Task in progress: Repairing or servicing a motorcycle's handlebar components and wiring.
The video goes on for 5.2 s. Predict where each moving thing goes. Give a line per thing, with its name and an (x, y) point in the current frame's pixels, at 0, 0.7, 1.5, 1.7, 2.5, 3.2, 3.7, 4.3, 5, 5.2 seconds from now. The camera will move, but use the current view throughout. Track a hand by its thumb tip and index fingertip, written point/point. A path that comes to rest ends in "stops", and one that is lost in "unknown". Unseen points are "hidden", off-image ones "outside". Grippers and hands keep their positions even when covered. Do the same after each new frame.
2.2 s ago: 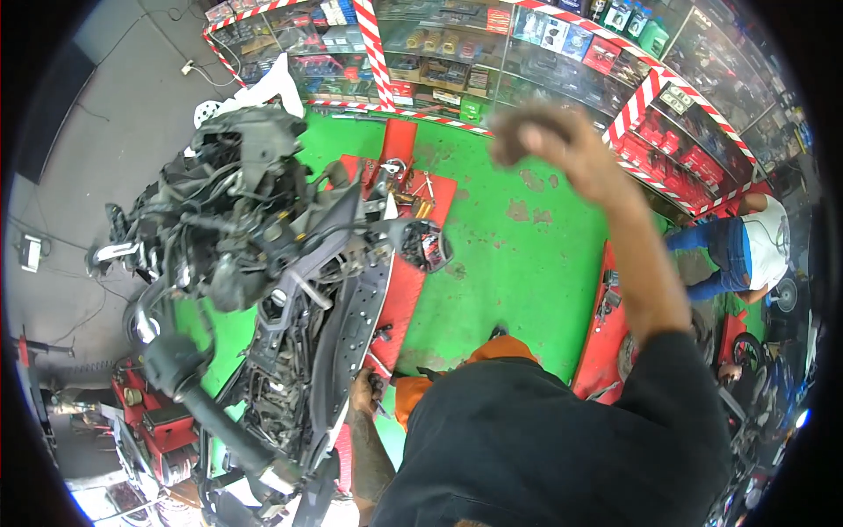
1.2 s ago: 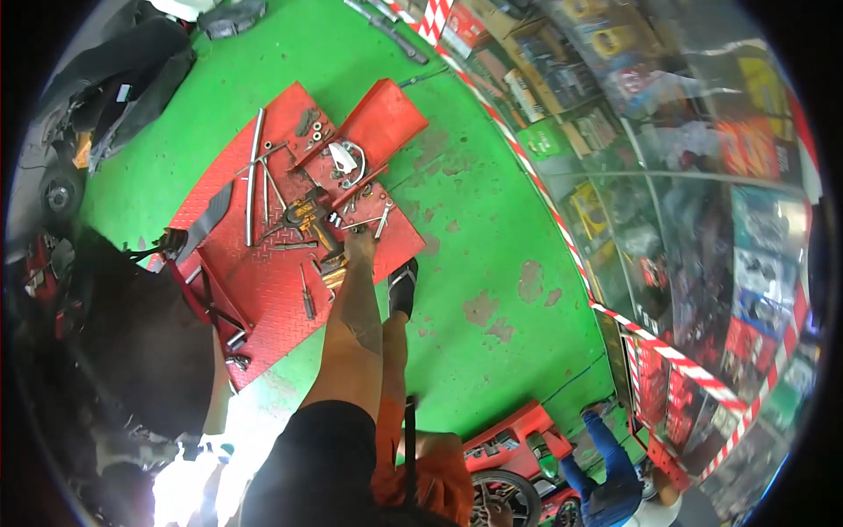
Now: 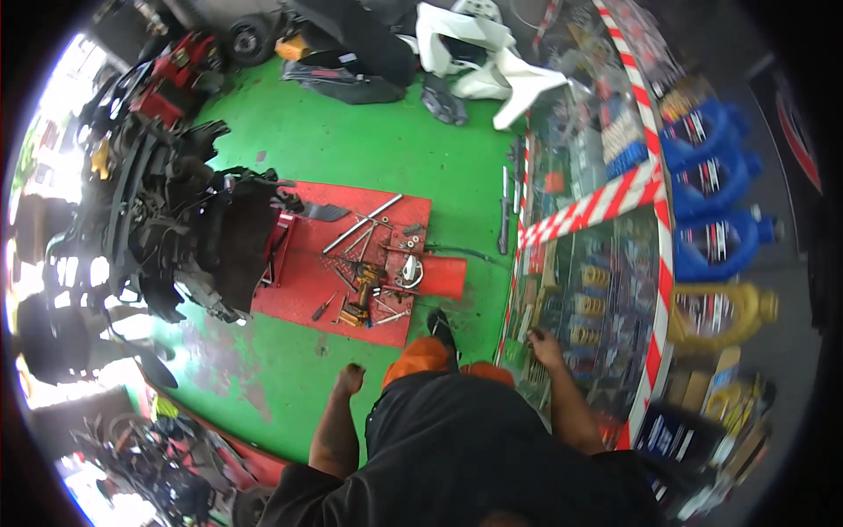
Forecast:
black hose and cable bundle: hidden hidden hidden (92, 140) (100, 167) stops
left hand: (363, 368)/(360, 368) (389, 164)/(383, 183) (130, 123)/(114, 131) (98, 152)/(85, 160) (107, 174)/(91, 179) (101, 165)/(89, 172) (107, 172)/(87, 179) (109, 163)/(97, 176) (104, 160)/(97, 175) (106, 155)/(106, 171)
right hand: (529, 332)/(529, 331) (520, 145)/(520, 148) (229, 23)/(214, 25) (137, 43)/(124, 52) (107, 147)/(108, 160) (108, 144)/(106, 157) (113, 142)/(109, 155) (113, 146)/(111, 159) (117, 138)/(114, 152) (118, 134)/(112, 153)

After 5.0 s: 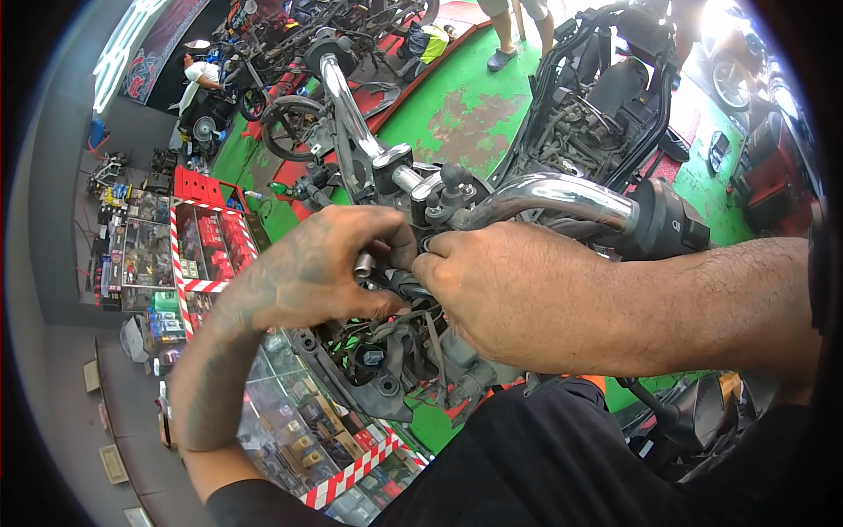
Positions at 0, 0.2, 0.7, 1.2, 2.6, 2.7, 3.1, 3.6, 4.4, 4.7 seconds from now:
small chrome socket: (364, 266) (392, 263) (365, 291) (330, 219) (350, 282) (329, 288) (319, 253) (345, 225) (320, 253) hidden
black hose and cable bundle: (406, 282) (412, 286) (405, 275) (406, 242) (405, 228) (395, 237) (400, 247) stops
left hand: (397, 302)/(400, 256) (396, 314)/(415, 271) (407, 293)/(395, 249) (388, 257)/(391, 219) (379, 248)/(373, 207) (371, 252)/(362, 211) (387, 281)/(372, 221) (388, 280)/(383, 231) (374, 282)/(376, 236) (383, 265)/(374, 238)
right hand: (485, 313)/(468, 287) (492, 320)/(465, 285) (460, 300)/(465, 278) (450, 265)/(451, 237) (452, 267)/(462, 231) (443, 265)/(453, 231) (441, 281)/(457, 253) (453, 283)/(453, 257) (439, 270)/(454, 250) (442, 266)/(455, 245)

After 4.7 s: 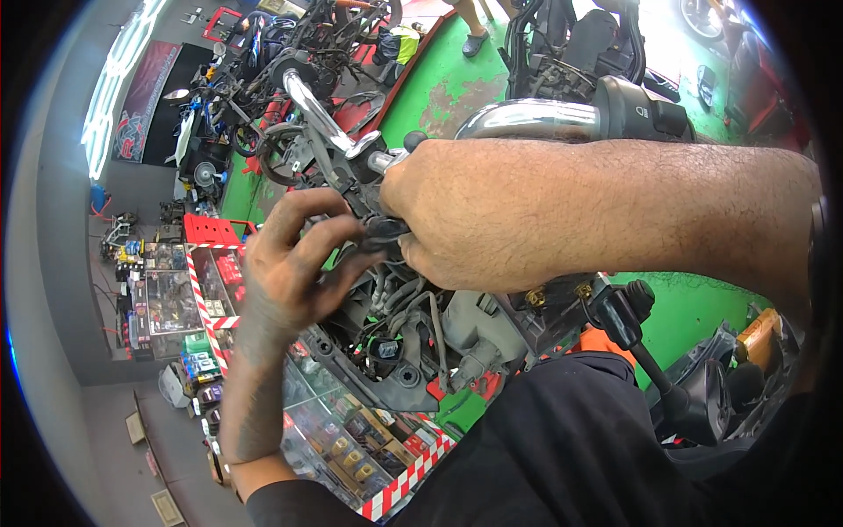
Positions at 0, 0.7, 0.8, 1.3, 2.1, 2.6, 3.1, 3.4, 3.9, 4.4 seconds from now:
black hose and cable bundle: (383, 231) (396, 217) (398, 218) (403, 215) (416, 209) (407, 207) (394, 205) (403, 204) (402, 198) (416, 217)
left hand: (373, 252)/(354, 224) (401, 246)/(376, 235) (401, 247)/(377, 235) (405, 244)/(386, 226) (402, 242)/(388, 209) (405, 266)/(390, 255) (404, 266)/(385, 241) (399, 265)/(371, 208) (422, 262)/(363, 192) (418, 240)/(390, 205)
right hand: (424, 237)/(436, 215) (423, 224)/(417, 192) (421, 223)/(417, 195) (424, 217)/(424, 181) (443, 223)/(438, 183) (438, 214)/(437, 173) (430, 217)/(434, 173) (430, 219)/(430, 175) (430, 223)/(430, 177) (684, 283)/(667, 240)

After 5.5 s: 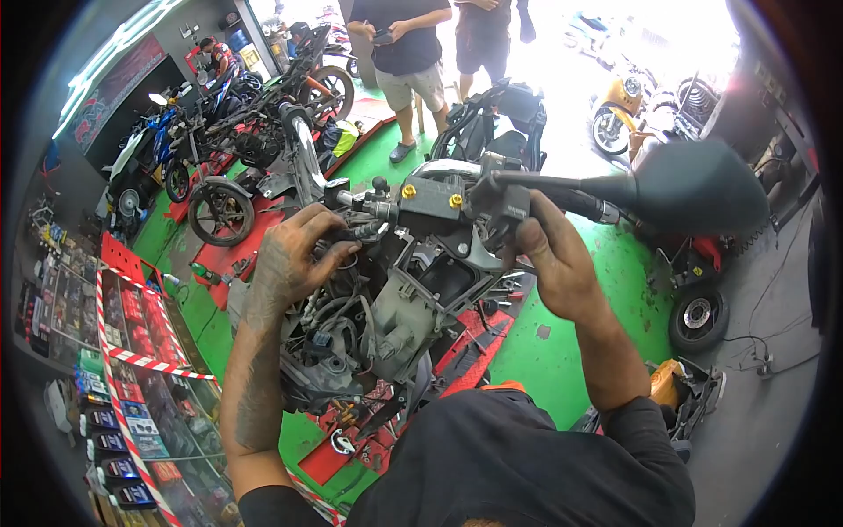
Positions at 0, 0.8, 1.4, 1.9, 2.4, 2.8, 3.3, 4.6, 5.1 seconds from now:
brake master cylinder with lever and mirror: (435, 200) (407, 148) (380, 147) (358, 184) (349, 173) (405, 160) (393, 135) (405, 142) (396, 122)
black hose and cable bundle: (353, 235) hidden hidden hidden hidden hidden (315, 230) stops
left hand: (356, 251)/(339, 228) (425, 207)/(386, 110) (416, 203)/(385, 110) (387, 222)/(369, 133) (385, 200)/(352, 120) (409, 200)/(398, 123) (369, 131)/(368, 99) (385, 152)/(383, 102) (383, 129)/(373, 94)
right hand: (524, 222)/(496, 195) (449, 78)/(454, 121) (523, 202)/(520, 180) (449, 257)/(450, 234) (436, 271)/(438, 238) (481, 168)/(465, 149) (502, 96)/(450, 120) (486, 152)/(461, 114) (448, 106)/(430, 82)

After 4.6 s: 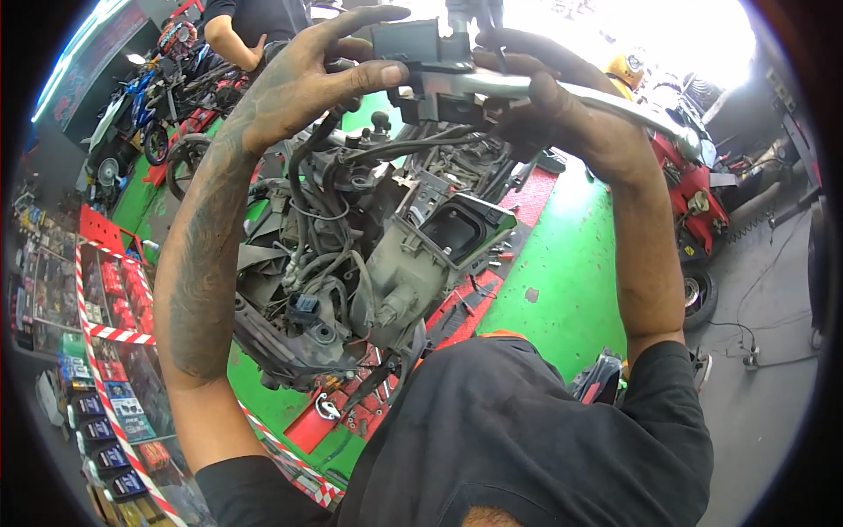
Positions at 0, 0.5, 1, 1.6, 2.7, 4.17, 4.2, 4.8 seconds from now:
brake master cylinder with lever and mirror: (421, 66) (409, 48) (399, 62) (414, 67) (413, 65) (413, 69) (413, 69) (402, 64)
left hand: (396, 76)/(393, 27) (392, 54)/(378, 22) (372, 68)/(363, 36) (328, 156)/(333, 94) (390, 58)/(382, 63) (388, 57)/(376, 44) (389, 57)/(376, 43) (395, 89)/(373, 37)
right hand: (530, 81)/(488, 43) (487, 23)/(452, 8) (498, 53)/(456, 22) (522, 72)/(478, 42) (483, 7)/(459, 31) (489, 31)/(464, 36) (490, 31)/(465, 35) (502, 57)/(468, 23)

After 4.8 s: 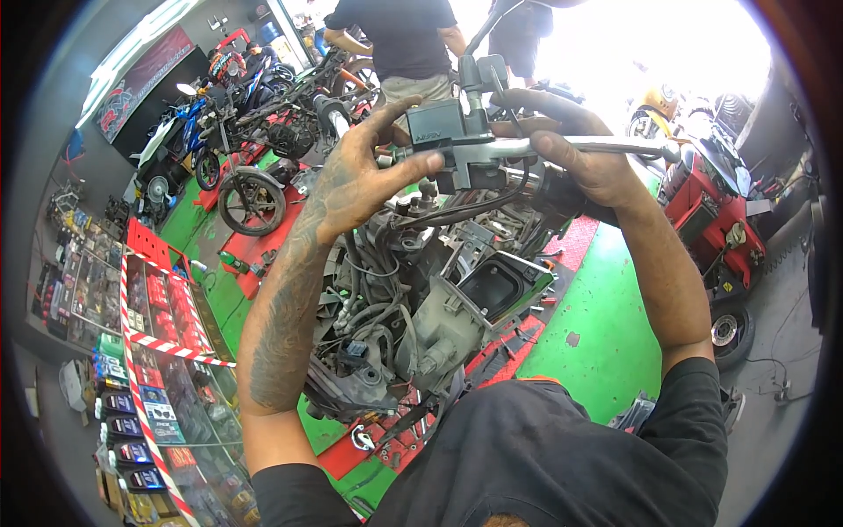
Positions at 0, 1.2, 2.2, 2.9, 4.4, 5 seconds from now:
brake master cylinder with lever and mirror: (448, 140) (446, 264) (420, 294) (433, 311) (448, 305) (445, 315)
left hand: (441, 164)/(420, 107) (430, 272)/(437, 227) (415, 308)/(353, 304) (484, 327)/(360, 303) (497, 293)/(373, 297) (498, 298)/(365, 324)
right hand: (535, 136)/(505, 96) (507, 311)/(513, 264) (483, 332)/(486, 295) (524, 299)/(462, 261) (509, 290)/(475, 281) (520, 298)/(463, 277)

